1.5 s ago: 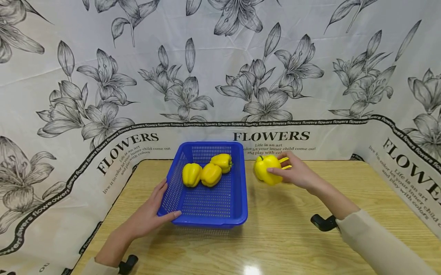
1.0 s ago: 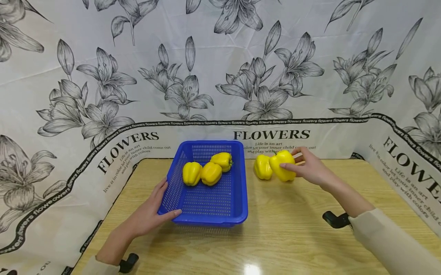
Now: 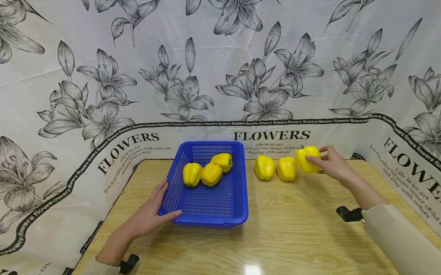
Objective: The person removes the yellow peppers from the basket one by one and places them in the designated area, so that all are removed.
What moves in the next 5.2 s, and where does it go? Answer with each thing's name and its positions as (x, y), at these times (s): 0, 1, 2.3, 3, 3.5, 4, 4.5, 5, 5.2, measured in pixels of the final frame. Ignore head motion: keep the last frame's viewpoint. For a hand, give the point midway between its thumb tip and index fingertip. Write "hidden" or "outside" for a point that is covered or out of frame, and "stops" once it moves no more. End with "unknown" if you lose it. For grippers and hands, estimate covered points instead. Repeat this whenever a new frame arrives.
yellow bell pepper: (309, 160) (316, 167) stops
right hand: (319, 153) (328, 160) (333, 164) (332, 162) (310, 159) (270, 158) (228, 157) (220, 158) (220, 160)

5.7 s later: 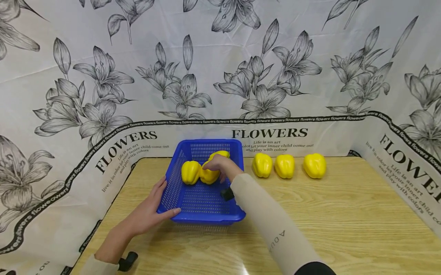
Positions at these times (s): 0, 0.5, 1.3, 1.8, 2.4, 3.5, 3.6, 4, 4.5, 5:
yellow bell pepper: (209, 173) (208, 173) (210, 173) (208, 159) (215, 149) (242, 157) (245, 159) (254, 164) (263, 176) (268, 188)
right hand: (216, 164) (214, 167) (215, 166) (213, 158) (221, 146) (247, 155) (249, 157) (259, 161) (268, 173) (271, 183)

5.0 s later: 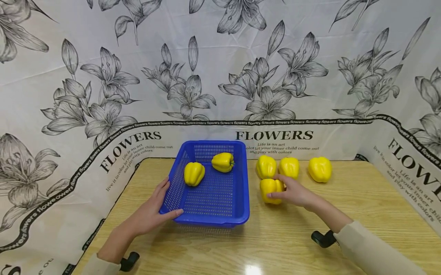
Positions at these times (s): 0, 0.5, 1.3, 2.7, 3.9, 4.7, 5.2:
right hand: (275, 186) (275, 193) (276, 191) (255, 162) (205, 160) (203, 166) (202, 167)

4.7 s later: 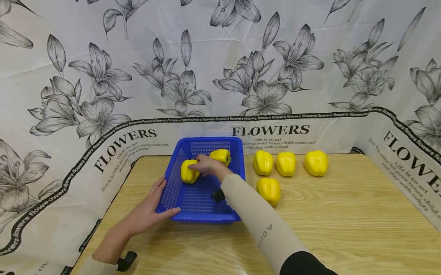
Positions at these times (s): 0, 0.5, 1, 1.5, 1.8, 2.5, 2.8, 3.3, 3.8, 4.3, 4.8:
yellow bell pepper: (190, 171) (190, 172) (192, 164) (197, 155) (196, 153) (208, 156) (217, 158) (228, 160) (238, 164) (252, 165) (274, 167)
right hand: (199, 163) (198, 164) (200, 158) (205, 149) (204, 148) (216, 151) (224, 151) (235, 153) (245, 156) (259, 158) (279, 159)

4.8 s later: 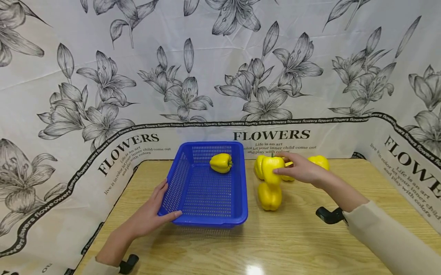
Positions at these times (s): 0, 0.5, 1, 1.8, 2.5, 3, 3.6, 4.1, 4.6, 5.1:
yellow bell pepper: (274, 170) (289, 177) (296, 192) (296, 195) (292, 195) stops
right hand: (279, 163) (298, 170) (305, 184) (307, 187) (308, 179) (288, 173) (241, 160) (227, 152) (224, 153) (229, 157)

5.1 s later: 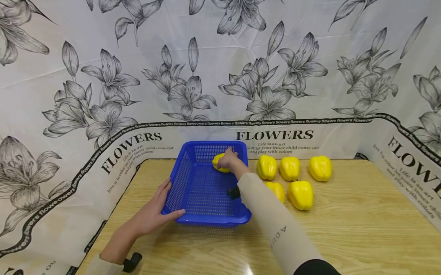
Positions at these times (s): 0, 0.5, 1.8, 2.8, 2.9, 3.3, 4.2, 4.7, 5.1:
yellow bell pepper: (223, 163) (219, 163) (212, 155) (220, 154) (223, 155) (240, 155) (278, 156) (298, 161) (313, 167)
right hand: (231, 156) (233, 158) (222, 151) (229, 144) (232, 144) (250, 144) (285, 143) (304, 147) (319, 154)

